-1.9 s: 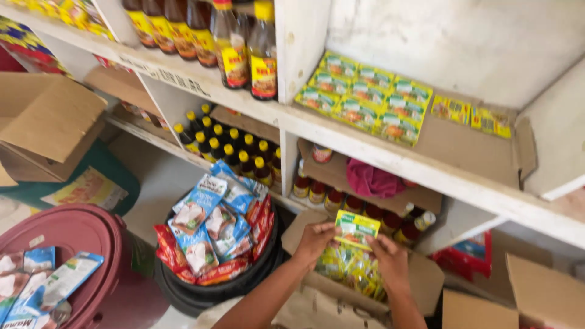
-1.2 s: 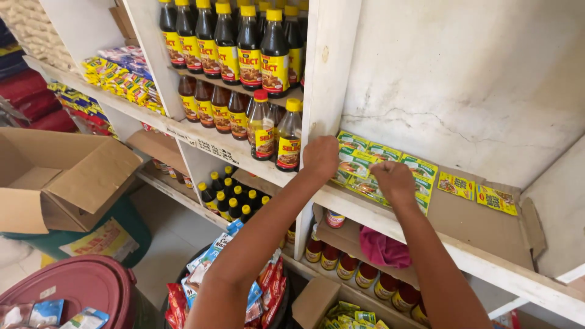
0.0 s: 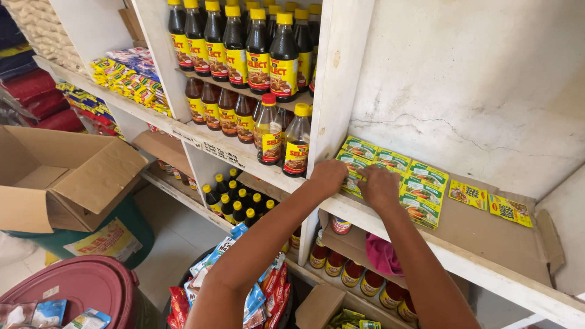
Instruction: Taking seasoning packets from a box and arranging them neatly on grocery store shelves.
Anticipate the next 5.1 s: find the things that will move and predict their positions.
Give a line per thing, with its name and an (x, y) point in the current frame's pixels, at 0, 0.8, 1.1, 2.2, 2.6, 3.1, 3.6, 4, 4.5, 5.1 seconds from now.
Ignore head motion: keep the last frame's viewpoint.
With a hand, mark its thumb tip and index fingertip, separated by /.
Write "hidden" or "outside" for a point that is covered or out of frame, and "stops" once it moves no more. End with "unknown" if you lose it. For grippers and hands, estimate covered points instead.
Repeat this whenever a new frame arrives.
yellow-green Knorr Original seasoning packet: (351, 182) (339, 182) stops
yellow-green Knorr Original seasoning packet: hidden hidden hidden outside outside outside outside outside outside (374, 285)
left hand: (340, 177)/(342, 177) (344, 188)/(355, 183) (373, 297)/(372, 293) outside outside outside outside outside outside (349, 276)/(348, 279)
right hand: (356, 183)/(358, 172) (391, 209)/(392, 197) (387, 311)/(387, 299) outside outside outside outside outside outside (401, 301)/(397, 303)

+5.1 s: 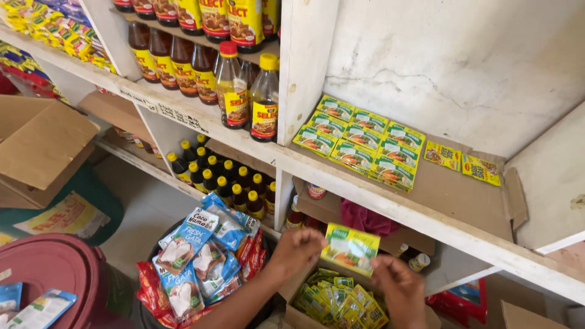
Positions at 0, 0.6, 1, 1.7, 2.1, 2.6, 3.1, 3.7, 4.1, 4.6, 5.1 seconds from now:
yellow-green Knorr Original seasoning packet: (350, 249) (375, 121) stops
left hand: (325, 242)/(324, 245) (357, 114)/(347, 110) (353, 112)/(349, 108) (351, 108)/(352, 109) (387, 133)/(377, 135) (339, 278)/(335, 278) outside (333, 314)/(324, 324) (329, 310)/(318, 297) (334, 309)/(331, 301) (335, 313)/(331, 303)
right hand: (375, 263)/(372, 265) (392, 122)/(396, 131) (388, 125)/(396, 128) (386, 124)/(396, 125) (405, 120)/(413, 124) (371, 285)/(375, 285) outside/(360, 312) (346, 320)/(348, 318) (344, 325)/(346, 322) (342, 311)/(345, 305) (343, 305)/(343, 306)

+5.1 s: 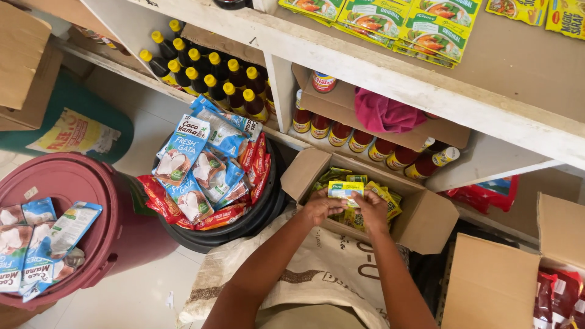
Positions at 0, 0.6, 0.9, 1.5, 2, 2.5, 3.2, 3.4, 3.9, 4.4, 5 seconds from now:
yellow Knorr packet with pale blue picture: (346, 193) (339, 192) (342, 193) (375, 115) outside outside outside outside outside hidden hidden
left hand: (346, 200)/(342, 192) (335, 191)/(334, 191) (331, 190)/(330, 191) (341, 111)/(340, 114) outside outside outside outside (351, 186)/(344, 186) (322, 205)/(318, 206) (324, 202)/(320, 203)
right hand: (355, 192)/(354, 194) (346, 194)/(349, 195) (359, 193)/(357, 194) (410, 126)/(405, 129) outside outside outside outside (361, 184)/(364, 183) (362, 212)/(361, 205) (340, 201)/(339, 186)

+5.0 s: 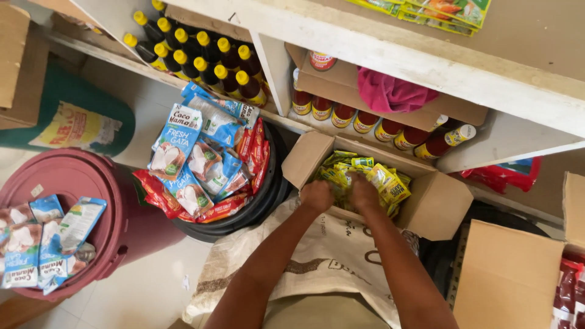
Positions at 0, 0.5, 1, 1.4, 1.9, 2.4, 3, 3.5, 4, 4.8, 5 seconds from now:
yellow Knorr packet with purple stripe: hidden hidden hidden hidden (386, 182) (365, 186) (357, 185) (355, 188) (357, 175) (352, 172) (349, 167)
left hand: (332, 192)/(329, 193) (331, 193)/(330, 190) (332, 190)/(331, 188) (330, 191)/(329, 190) (331, 194)/(327, 192) (346, 164)/(355, 183) (352, 182)/(350, 180) (352, 182)/(348, 183) (353, 183)/(349, 181) (335, 164)/(338, 164) (330, 161)/(332, 162)
right hand: (350, 190)/(349, 174) (349, 184)/(357, 167) (376, 191)/(399, 173) (399, 188)/(399, 182) (398, 180)/(400, 182) (383, 183)/(379, 175) (379, 182)/(378, 176) (376, 180)/(370, 179) (366, 184)/(362, 182) (367, 170)/(367, 174) (367, 167)/(367, 169)

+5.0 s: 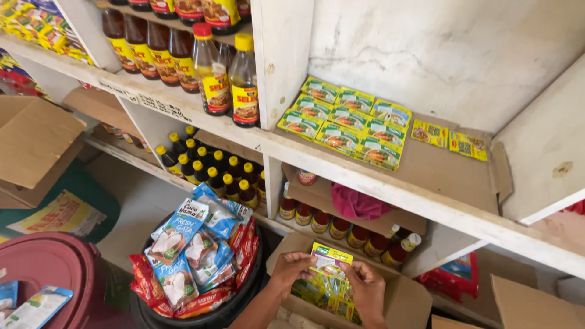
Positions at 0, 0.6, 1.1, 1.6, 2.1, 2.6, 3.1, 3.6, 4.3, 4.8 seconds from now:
yellow Knorr packet with purple stripe: (330, 261) (317, 264) (325, 257) (335, 216) (346, 95) (337, 101) (338, 100) (327, 88) stops
left hand: (314, 257)/(315, 259) (321, 265)/(325, 257) (318, 257)/(321, 258) (313, 213)/(311, 208) (322, 82)/(322, 80) (323, 86)/(323, 87) (323, 89)/(322, 90) (333, 126)/(340, 118) (304, 293)/(308, 294) (306, 289)/(308, 286)
right hand: (344, 264)/(344, 267) (333, 260)/(336, 261) (341, 257)/(342, 260) (360, 222)/(357, 225) (358, 96)/(361, 105) (344, 102)/(350, 107) (341, 97)/(346, 105) (378, 123)/(379, 127) (331, 301)/(330, 296) (324, 296)/(323, 294)

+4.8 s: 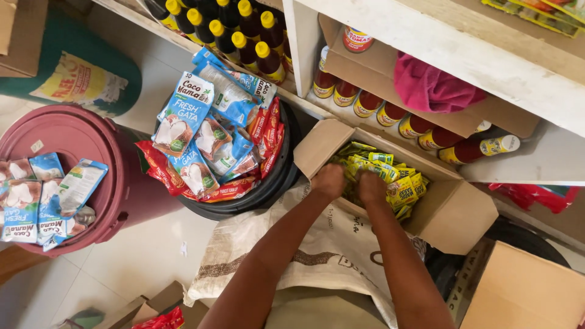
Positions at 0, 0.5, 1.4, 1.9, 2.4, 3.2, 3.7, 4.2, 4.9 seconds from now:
yellow-green Knorr Original seasoning packet: hidden hidden (366, 192) (386, 185) (378, 192) (370, 181) outside outside outside
left hand: (340, 180)/(343, 176) (353, 161)/(344, 173) (362, 181)/(358, 183) (368, 189)/(367, 186) (373, 188)/(370, 183) (349, 175)/(347, 176) outside/(385, 2) outside outside
right hand: (360, 182)/(358, 179) (381, 187)/(383, 187) (375, 200)/(374, 200) (384, 199)/(383, 194) (381, 205)/(380, 199) (393, 193)/(390, 193) (561, 45)/(554, 55) outside outside

